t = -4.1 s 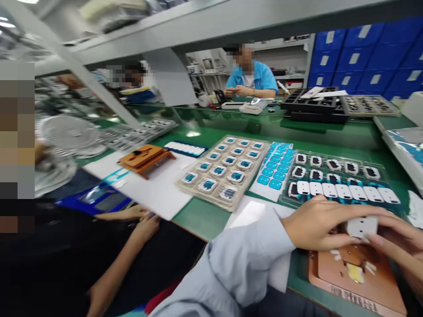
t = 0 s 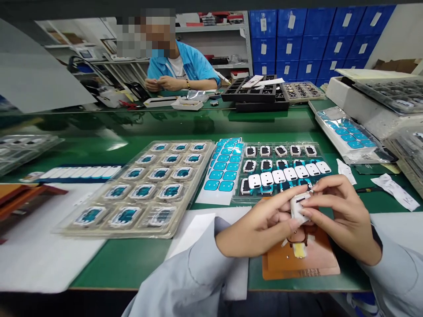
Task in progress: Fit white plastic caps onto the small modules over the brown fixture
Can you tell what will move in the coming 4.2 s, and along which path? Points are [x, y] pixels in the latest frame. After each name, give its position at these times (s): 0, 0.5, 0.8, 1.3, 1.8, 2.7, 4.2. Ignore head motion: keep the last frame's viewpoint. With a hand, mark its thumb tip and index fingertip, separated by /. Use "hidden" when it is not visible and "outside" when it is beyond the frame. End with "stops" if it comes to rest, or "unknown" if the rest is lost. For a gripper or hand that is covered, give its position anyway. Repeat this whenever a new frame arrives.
small white and teal module: [299, 210] [301, 217] [301, 216] [301, 217] [301, 218] [305, 221] [291, 208]
white plastic cap: [300, 208] [300, 218] [299, 219] [300, 222] [302, 224] hidden [307, 190]
left hand: [304, 225]/[308, 188] [293, 204]/[309, 199] [293, 207]/[309, 201] [294, 209]/[311, 207] [297, 211]/[317, 201] [300, 216]/[322, 203] [304, 206]/[311, 197]
right hand: [306, 207]/[301, 206] [304, 212]/[301, 211] [304, 213]/[301, 214] [307, 213]/[304, 217] [312, 213]/[308, 223] [315, 231]/[305, 239] [316, 191]/[309, 191]

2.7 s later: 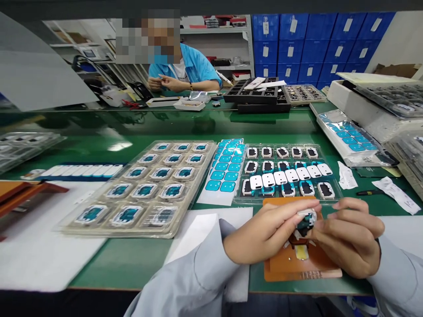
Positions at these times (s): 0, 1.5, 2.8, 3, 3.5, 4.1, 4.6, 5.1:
small white and teal module: [306, 223] [297, 216] [247, 131] stops
white plastic cap: hidden [309, 191] [338, 233] stops
left hand: [302, 217]/[324, 205] [306, 208]/[312, 199] [247, 140]/[243, 136] [240, 147]/[237, 142] [237, 147]/[235, 143] [264, 191]/[261, 172] [267, 185]/[263, 179] [279, 180]/[276, 175]
right hand: [317, 233]/[307, 241] [317, 193]/[311, 193] [329, 227]/[314, 222] [327, 226]/[314, 221] [318, 201]/[316, 202] [323, 177]/[319, 179] [315, 179]/[311, 174] [306, 194]/[302, 195]

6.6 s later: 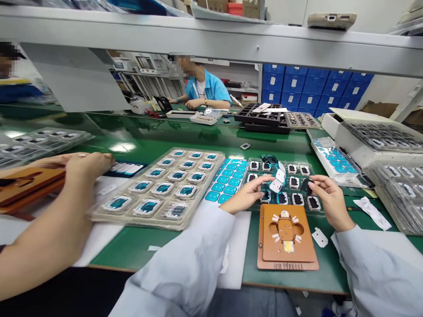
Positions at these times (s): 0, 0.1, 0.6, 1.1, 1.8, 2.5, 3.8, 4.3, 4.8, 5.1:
strip of white caps: [279, 176] [270, 179] [252, 171] stops
white plastic cap: [307, 186] [305, 186] [302, 191] [301, 196] [308, 194] hidden [306, 200] [298, 203] [288, 207] [292, 205]
small white and teal module: [196, 176] [196, 176] [196, 176] hidden hidden [273, 201] [281, 205] stops
left hand: [264, 196]/[275, 181] [255, 193]/[268, 181] [246, 184]/[248, 180] [210, 182]/[211, 175] [265, 185]/[270, 181] [284, 213]/[281, 202] [286, 218]/[287, 204] [288, 218]/[289, 203] [287, 211]/[282, 214] [287, 223]/[290, 204]
right hand: [309, 183]/[309, 179] [309, 184]/[309, 179] [303, 195]/[307, 190] [302, 196]/[304, 192] [309, 193]/[309, 191] unknown

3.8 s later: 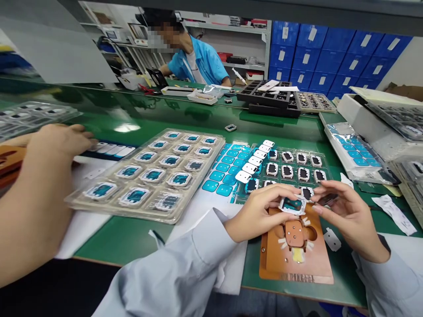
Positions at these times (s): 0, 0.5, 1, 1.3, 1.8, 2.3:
white plastic cap: [324, 200] [314, 203] [302, 207] [307, 206] [298, 213] [298, 213]
left hand: [298, 221]/[300, 203] [300, 221]/[302, 202] [299, 213]/[292, 214] [299, 227]/[303, 204] stops
right hand: [316, 205]/[320, 183] [315, 206]/[308, 192] [305, 217]/[304, 212] [309, 214]/[309, 209] [305, 221]/[299, 218] [305, 221]/[300, 218]

